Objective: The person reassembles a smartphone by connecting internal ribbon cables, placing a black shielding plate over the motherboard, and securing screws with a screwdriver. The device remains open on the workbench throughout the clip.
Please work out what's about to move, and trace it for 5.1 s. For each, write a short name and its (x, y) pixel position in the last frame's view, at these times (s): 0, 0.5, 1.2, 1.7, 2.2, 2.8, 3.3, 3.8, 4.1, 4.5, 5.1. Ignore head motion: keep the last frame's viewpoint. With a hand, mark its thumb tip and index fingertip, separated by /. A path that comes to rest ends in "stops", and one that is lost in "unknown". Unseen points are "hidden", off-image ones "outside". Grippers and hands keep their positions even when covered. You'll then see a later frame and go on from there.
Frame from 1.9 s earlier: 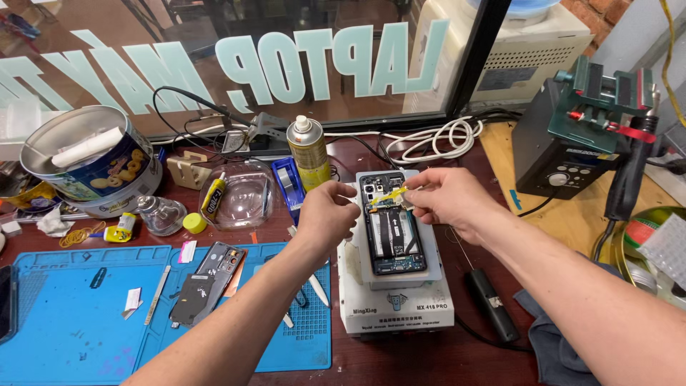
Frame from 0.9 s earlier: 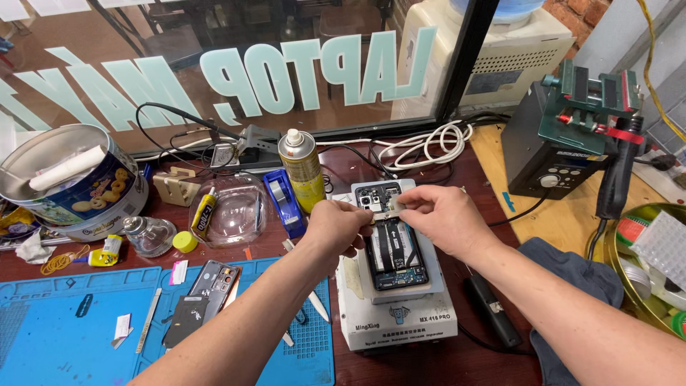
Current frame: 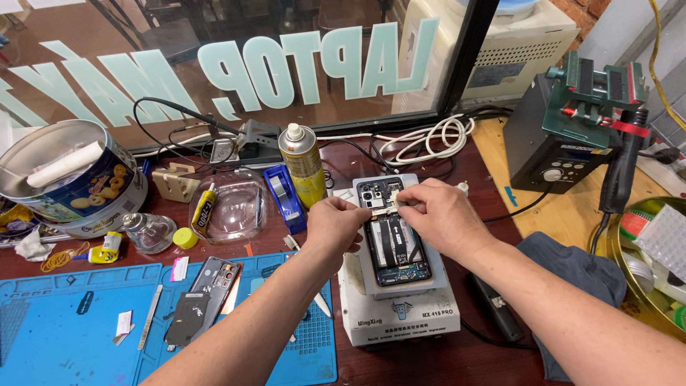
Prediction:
left hand: (369, 211)/(359, 217) (369, 212)/(357, 217) (373, 218)/(363, 216) (371, 213)/(360, 216) (377, 211)/(356, 214) (382, 210)/(347, 197) (387, 203)/(348, 184) (371, 205)/(346, 188) (367, 213)/(347, 195) (369, 215)/(347, 197) (368, 213)/(352, 204)
right hand: (400, 209)/(398, 200) (397, 205)/(396, 190) (397, 208)/(394, 194) (397, 208)/(394, 195) (395, 198)/(394, 191) (396, 194)/(401, 188) (395, 194)/(401, 189) (400, 203)/(402, 186) (402, 204)/(400, 178) stops

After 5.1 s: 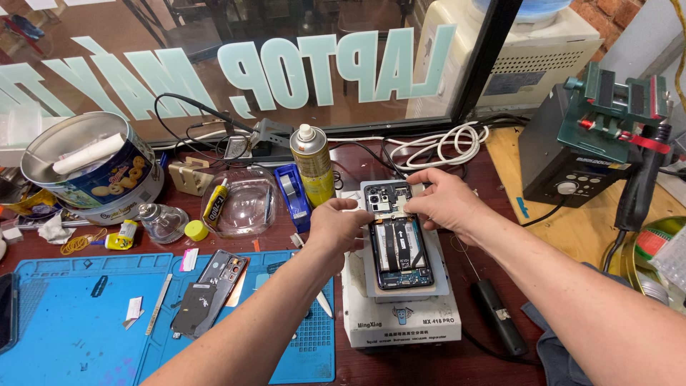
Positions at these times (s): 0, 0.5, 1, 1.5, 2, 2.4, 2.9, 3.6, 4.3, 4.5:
black shielding plate with charging coil: (194, 308) (194, 308) (194, 308) (194, 308) (202, 305) (202, 302) (201, 279) (370, 216) (434, 172) (394, 215)
left hand: (373, 216)/(358, 206) (373, 216)/(359, 208) (378, 217)/(352, 203) (348, 202)/(345, 220) (224, 284)/(216, 276) (210, 300)/(189, 288) (205, 267)/(203, 262) (362, 211)/(363, 201) (390, 193)/(397, 198) (390, 196)/(393, 206)
right hand: (407, 210)/(409, 184) (406, 210)/(408, 185) (413, 203)/(407, 184) (388, 180)/(386, 185) (297, 254)/(295, 249) (269, 276)/(272, 267) (254, 264)/(261, 271) (378, 217)/(376, 202) (442, 181)/(447, 173) (426, 225)/(412, 215)

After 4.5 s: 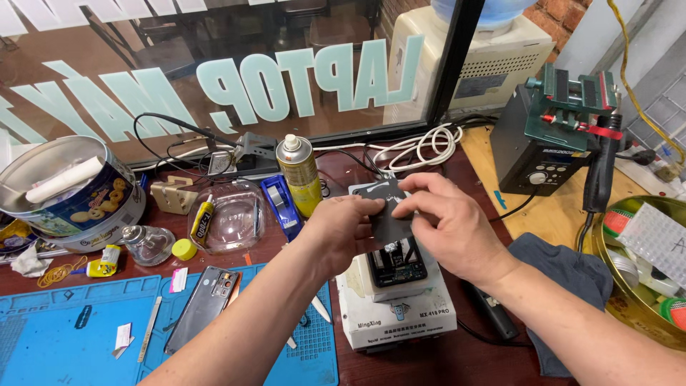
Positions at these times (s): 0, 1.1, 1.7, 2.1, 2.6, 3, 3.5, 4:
black shielding plate with charging coil: (387, 211) (391, 246) (392, 235) (393, 235) (387, 219) (392, 230) (387, 237) (386, 238)
left hand: (380, 195)/(383, 205) (374, 241)/(367, 240) (380, 230)/(374, 229) (383, 232)/(373, 228) (396, 213)/(389, 208) (372, 224)/(359, 217) (376, 233)/(369, 235) (378, 235)/(369, 236)
right hand: (417, 219)/(403, 211) (414, 210)/(398, 217) (402, 211)/(400, 204) (398, 215)/(390, 205) (385, 197)/(385, 202) (407, 204)/(400, 207) (401, 217)/(397, 203) (400, 216)/(391, 205)

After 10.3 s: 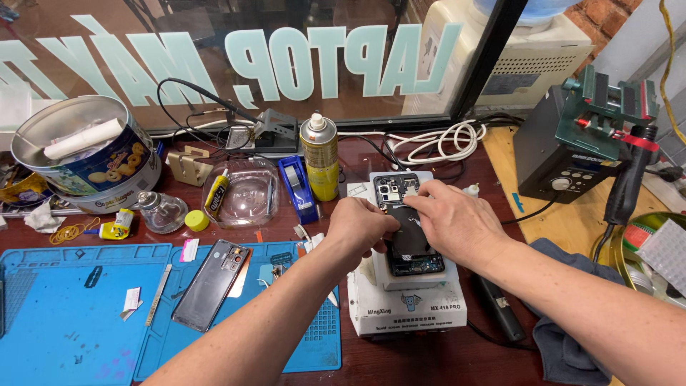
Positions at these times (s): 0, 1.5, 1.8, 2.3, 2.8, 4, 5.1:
black shielding plate with charging coil: (408, 233) (405, 228) (405, 227) (394, 229) (410, 225) stops
small black loudspeaker module: hidden (246, 316) (246, 316) (246, 316) (253, 327) (280, 285) (435, 261)
left hand: (397, 227)/(384, 225) (402, 249)/(372, 231) (393, 238)/(370, 228) (380, 267)/(373, 272) (257, 313)/(239, 303) (267, 257)/(270, 257) (407, 256)/(409, 242)
right hand: (419, 214)/(409, 203) (411, 223)/(412, 192) (414, 225)/(416, 202) (402, 208)/(403, 195) (328, 287)/(324, 277) (295, 277)/(297, 284) (463, 256)/(458, 249)

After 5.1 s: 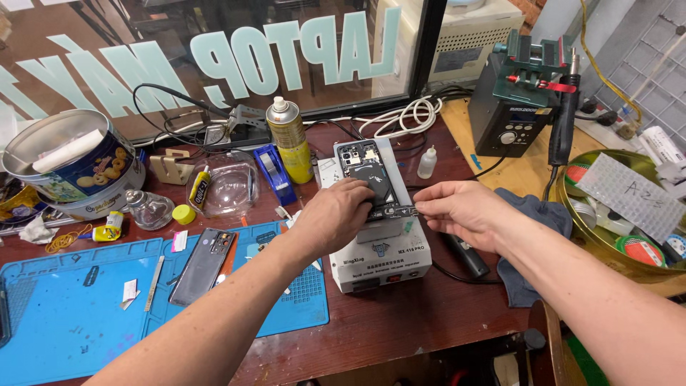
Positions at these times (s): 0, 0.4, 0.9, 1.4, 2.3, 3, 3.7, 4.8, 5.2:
small black loudspeaker module: (397, 212) (378, 208) (379, 209) (376, 212) (378, 215) (385, 213) stops
left hand: (368, 207)/(370, 196) (365, 189)/(364, 191) (363, 218)/(367, 197) (364, 206)/(344, 188) (363, 215)/(339, 189) (368, 215)/(343, 193) (375, 208)/(343, 190) (371, 213)/(366, 205) (368, 212)/(368, 208)
right hand: (421, 205)/(417, 201) (394, 203)/(392, 199) (393, 207)/(393, 201) (393, 208)/(392, 204) (391, 211)/(400, 202) (399, 205)/(403, 205) (398, 202)/(401, 202) (399, 204)/(403, 205) (400, 207)/(406, 209)

